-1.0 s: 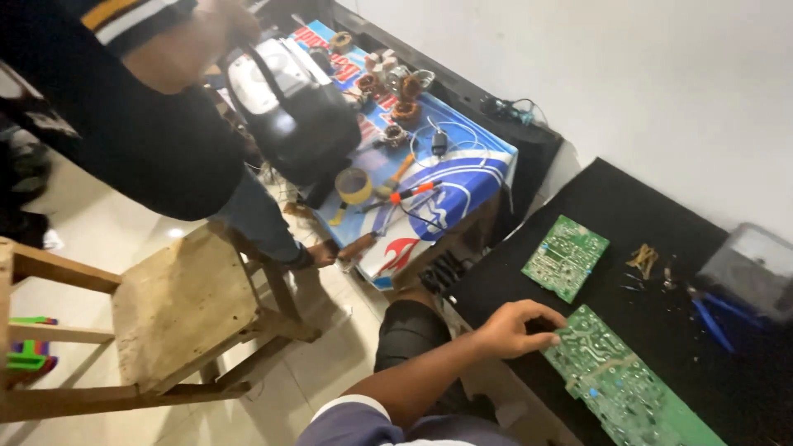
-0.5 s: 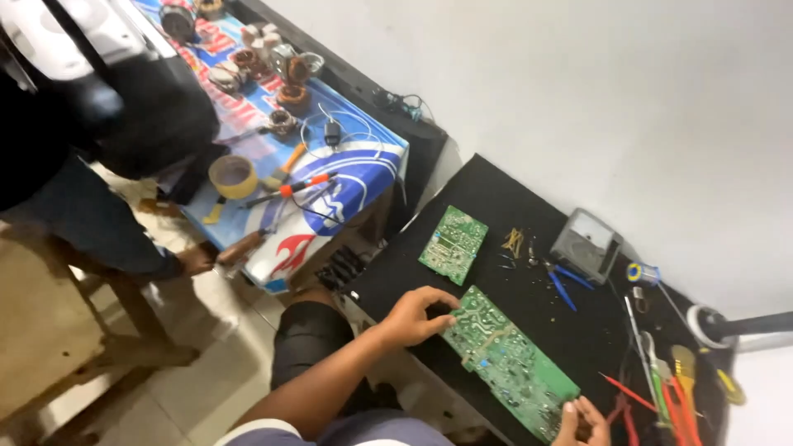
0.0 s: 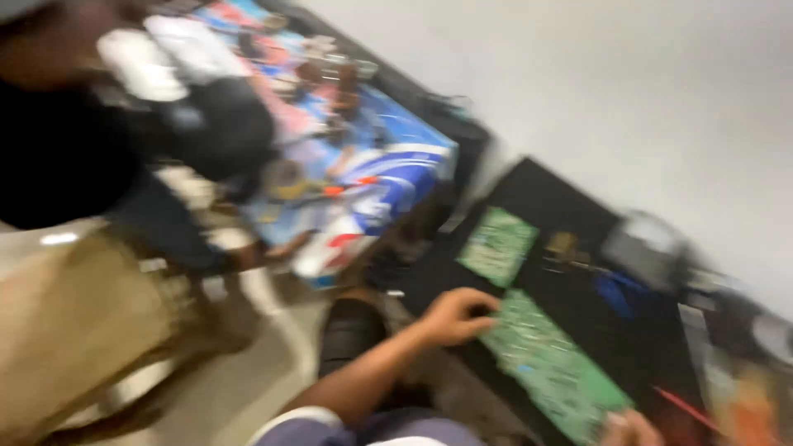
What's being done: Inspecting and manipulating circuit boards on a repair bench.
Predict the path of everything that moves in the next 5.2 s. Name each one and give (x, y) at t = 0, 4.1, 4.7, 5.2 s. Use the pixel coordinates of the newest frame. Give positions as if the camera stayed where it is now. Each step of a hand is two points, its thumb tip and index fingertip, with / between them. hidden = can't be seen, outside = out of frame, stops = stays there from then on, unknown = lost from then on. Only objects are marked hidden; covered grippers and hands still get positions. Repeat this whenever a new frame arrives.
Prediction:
long green circuit board: (555, 375) (571, 366) stops
left hand: (491, 321)/(495, 306) (509, 314)/(514, 294) (513, 320)/(517, 300) (509, 320)/(511, 302)

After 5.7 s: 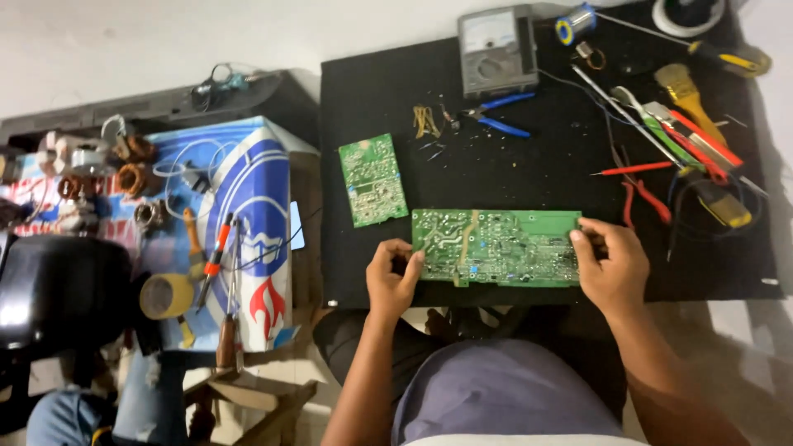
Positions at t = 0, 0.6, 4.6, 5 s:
right hand: (575, 233)/(581, 222) (575, 232)/(581, 220) (562, 202)/(571, 192) (579, 223)/(584, 213)

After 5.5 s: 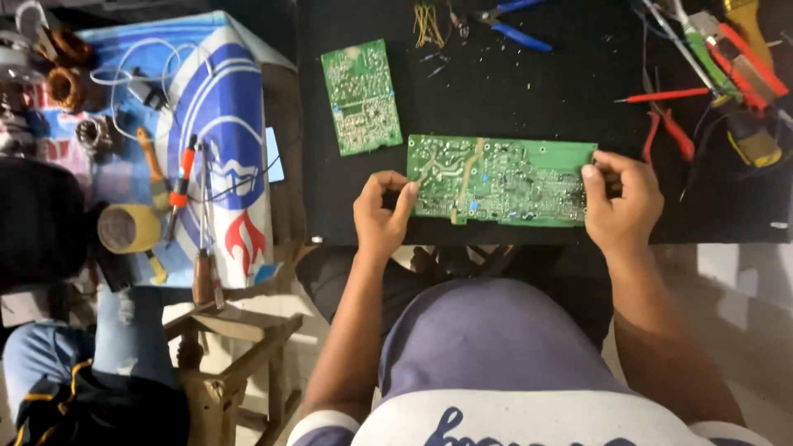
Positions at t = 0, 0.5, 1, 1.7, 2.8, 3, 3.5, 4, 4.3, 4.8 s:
left hand: (411, 193)/(407, 185) (413, 190)/(405, 177) (410, 204)/(404, 186) (411, 201)/(407, 184) (422, 205)/(409, 182) (421, 208)/(408, 182) (421, 211)/(410, 180) (422, 207)/(411, 180) (421, 204)/(402, 172) (371, 141)/(329, 127)

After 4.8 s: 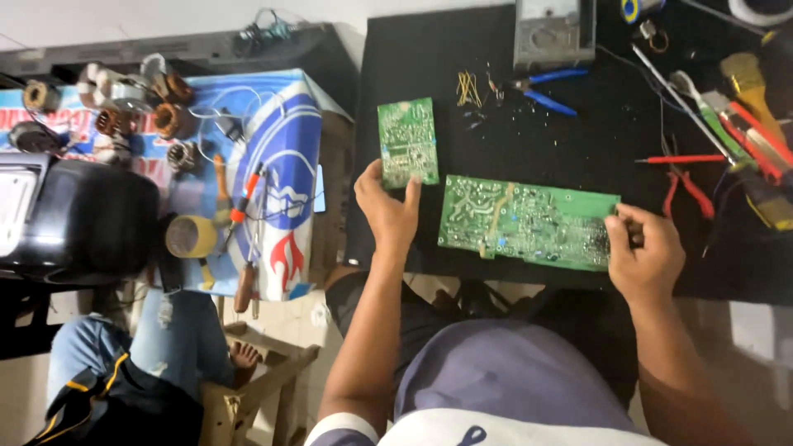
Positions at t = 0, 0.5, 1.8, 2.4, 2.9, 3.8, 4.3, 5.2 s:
small green circuit board: (408, 142) (394, 101) (413, 87) stops
left hand: (414, 176)/(379, 163) (399, 130)/(377, 112) (452, 212)/(439, 187) (458, 238)/(451, 192) (460, 242)/(457, 225) (467, 247)/(467, 237) (475, 250)/(472, 234) (477, 252)/(476, 239)
right hand: (614, 220)/(622, 210) (614, 224)/(622, 211) (613, 220)/(623, 209) (628, 231)/(637, 209) (634, 237)/(643, 210) (621, 232)/(628, 216) (629, 231)/(628, 217) (627, 230)/(627, 217)

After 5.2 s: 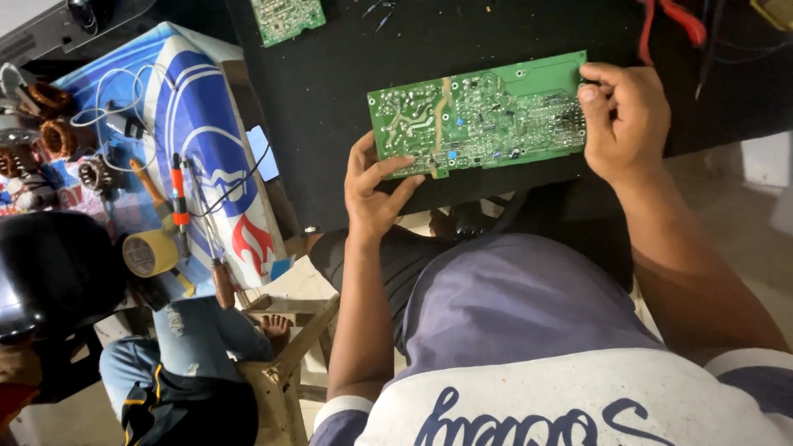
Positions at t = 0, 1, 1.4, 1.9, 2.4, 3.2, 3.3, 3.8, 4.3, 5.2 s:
left hand: (419, 175)/(409, 163) (412, 174)/(392, 157) (413, 173)/(396, 154) (413, 173)/(397, 152) (412, 173)/(396, 152) (389, 184)/(383, 153) (387, 187)/(382, 153) (378, 182)/(373, 146) (378, 179)/(370, 144) (372, 166)/(360, 136)
right hand: (586, 90)/(586, 70) (587, 99)/(589, 68) (577, 101)/(583, 69) (569, 101)/(579, 69) (569, 102)/(581, 68) (583, 107)/(589, 70) (583, 107)/(589, 70) (574, 91)/(583, 62) (574, 59)/(586, 41) (605, 65)/(596, 58)

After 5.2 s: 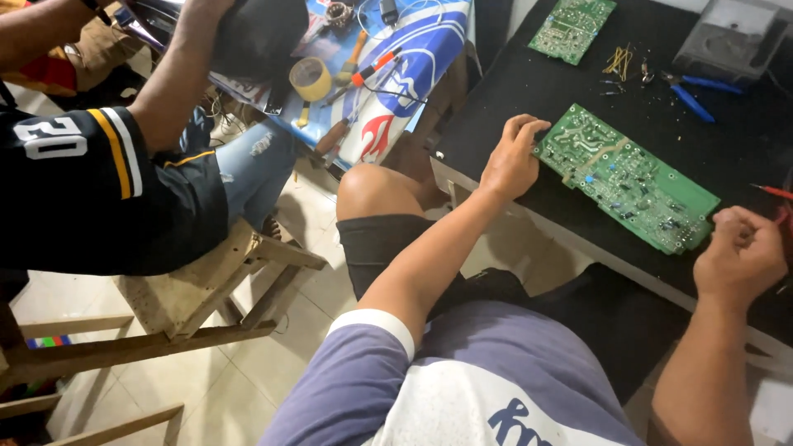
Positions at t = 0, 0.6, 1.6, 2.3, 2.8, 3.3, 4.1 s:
left hand: (528, 155)/(548, 128) (526, 152)/(545, 127) (523, 126)/(533, 115) (555, 103)/(539, 124) (546, 106)/(540, 127) (535, 146)/(552, 135) (593, 107)/(563, 106)
right hand: (736, 218)/(731, 212) (728, 214)/(734, 211) (719, 218)/(725, 218) (730, 210)/(731, 205) (713, 214)/(722, 210) (706, 212)/(709, 212) (712, 209)/(715, 209)

